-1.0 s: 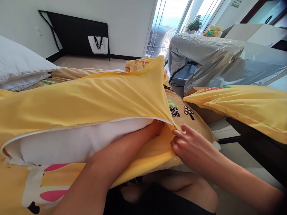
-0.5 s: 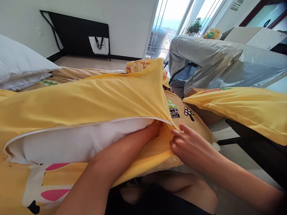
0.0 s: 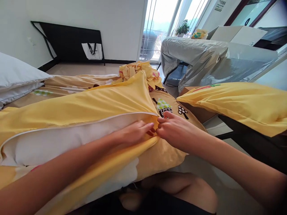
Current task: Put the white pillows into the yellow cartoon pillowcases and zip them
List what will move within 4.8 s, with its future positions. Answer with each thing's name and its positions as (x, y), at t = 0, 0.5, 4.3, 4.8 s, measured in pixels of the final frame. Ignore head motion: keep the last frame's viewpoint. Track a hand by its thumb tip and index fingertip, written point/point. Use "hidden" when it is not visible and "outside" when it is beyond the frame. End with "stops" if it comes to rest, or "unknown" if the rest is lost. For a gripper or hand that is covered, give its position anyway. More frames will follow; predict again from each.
yellow cartoon pillowcase: (83, 113) (75, 112) (89, 81) (125, 50)
white pillow: (70, 139) (77, 135) (133, 123) (166, 109)
left hand: (156, 131)/(158, 142) (140, 150)/(152, 142) unknown
right hand: (161, 131)/(165, 138) (158, 120)/(156, 117) unknown

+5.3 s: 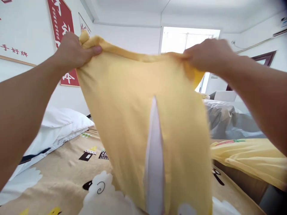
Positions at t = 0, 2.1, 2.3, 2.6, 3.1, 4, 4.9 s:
yellow cartoon pillowcase: (141, 131) (121, 171) (119, 165) (120, 162) (119, 172) (123, 177) (122, 186)
white pillow: (155, 161) (131, 158) (126, 148) (126, 146) (124, 147) (130, 145) (121, 150)
right hand: (193, 27)/(195, 55) (167, 128)/(169, 130) (155, 139)/(157, 140) (154, 139)/(153, 137) (138, 146)/(141, 152) (148, 151)/(155, 155) (152, 155)/(155, 163)

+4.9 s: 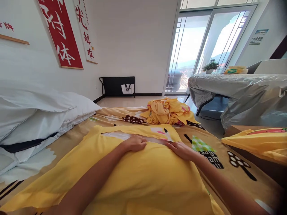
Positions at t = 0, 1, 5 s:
yellow cartoon pillowcase: (130, 173) (125, 176) (102, 167)
white pillow: (128, 137) (134, 136) (117, 143)
left hand: (145, 144)/(145, 148) (144, 152)/(147, 149) (161, 140)/(160, 132)
right hand: (164, 143)/(166, 151) (172, 129)/(169, 129) (164, 126)/(159, 125)

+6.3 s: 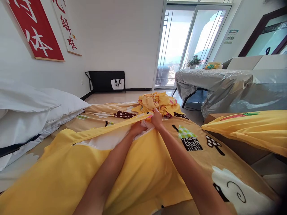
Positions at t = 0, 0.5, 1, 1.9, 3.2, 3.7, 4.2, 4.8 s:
yellow cartoon pillowcase: (94, 164) (93, 163) (95, 160) (95, 165) (92, 171) (91, 169) (108, 181) (114, 176)
white pillow: (110, 140) (111, 141) (109, 139) (110, 141) (110, 145) (109, 144) (108, 143) (92, 151)
left hand: (147, 127)/(144, 120) (151, 131)/(153, 130) (145, 120)/(147, 117) (153, 128)/(154, 125) (152, 122)/(153, 119) unknown
right hand: (152, 115)/(151, 111) (151, 119)/(149, 118) (149, 113)/(147, 115) (152, 118)/(149, 114) (149, 123)/(149, 123) (150, 123)/(153, 124) (153, 122)/(158, 123) (160, 104)/(160, 107)

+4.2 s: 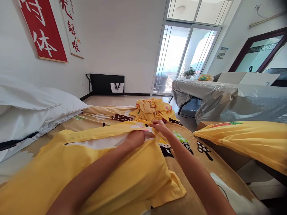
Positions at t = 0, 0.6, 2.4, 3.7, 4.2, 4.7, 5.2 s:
yellow cartoon pillowcase: (103, 179) (110, 173) (115, 176) (123, 181) (117, 182) (107, 178) (110, 181)
white pillow: (105, 143) (91, 149) (120, 155) (124, 161) (81, 160) (118, 159) (88, 157)
left hand: (147, 135)/(147, 133) (144, 154)/(137, 156) (155, 104)/(148, 107) (175, 97)/(166, 101) (133, 152)/(143, 143) (112, 145)/(113, 148) (146, 150)/(145, 153)
right hand: (149, 126)/(153, 127) (156, 109)/(156, 112) (160, 104)/(159, 109) unknown

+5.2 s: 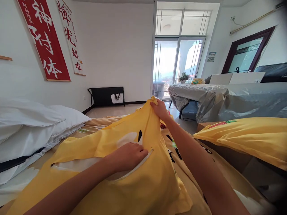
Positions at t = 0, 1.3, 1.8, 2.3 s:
yellow cartoon pillowcase: (110, 185) (115, 177) (114, 171) (109, 164)
white pillow: (90, 164) (116, 161) (117, 153) (112, 145)
left hand: (141, 154)/(141, 156) (146, 105)/(144, 108) (140, 103)/(138, 106) (133, 120)/(131, 118)
right hand: (150, 102)/(151, 105) (165, 184)/(157, 175) (161, 158)/(155, 152) (158, 161)/(154, 159)

